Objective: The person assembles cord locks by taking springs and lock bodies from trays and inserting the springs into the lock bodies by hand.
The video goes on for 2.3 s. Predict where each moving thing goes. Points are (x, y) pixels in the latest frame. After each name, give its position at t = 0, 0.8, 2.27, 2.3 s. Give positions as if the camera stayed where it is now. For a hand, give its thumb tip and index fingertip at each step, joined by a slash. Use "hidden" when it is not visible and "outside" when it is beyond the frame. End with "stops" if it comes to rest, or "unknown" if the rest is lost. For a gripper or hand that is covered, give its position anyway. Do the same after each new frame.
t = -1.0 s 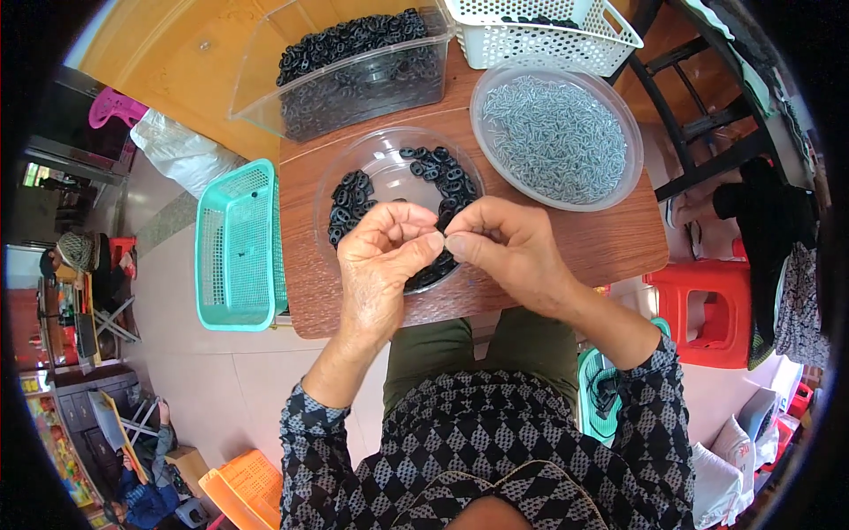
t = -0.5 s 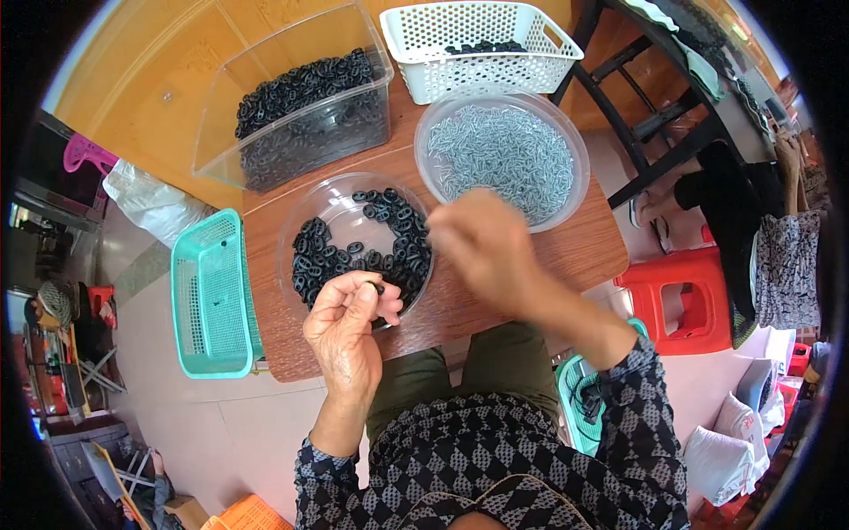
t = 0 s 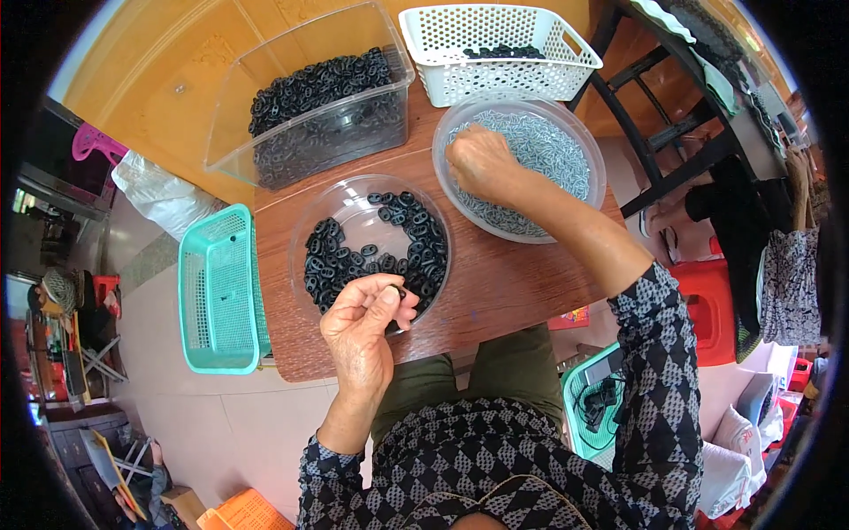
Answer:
left hand: (390, 291)/(394, 283) (386, 294)/(392, 285) (402, 314)/(387, 284) (402, 314)/(388, 284)
right hand: (456, 167)/(462, 163) (467, 190)/(475, 191) (414, 312)/(409, 297) (414, 313)/(410, 297)

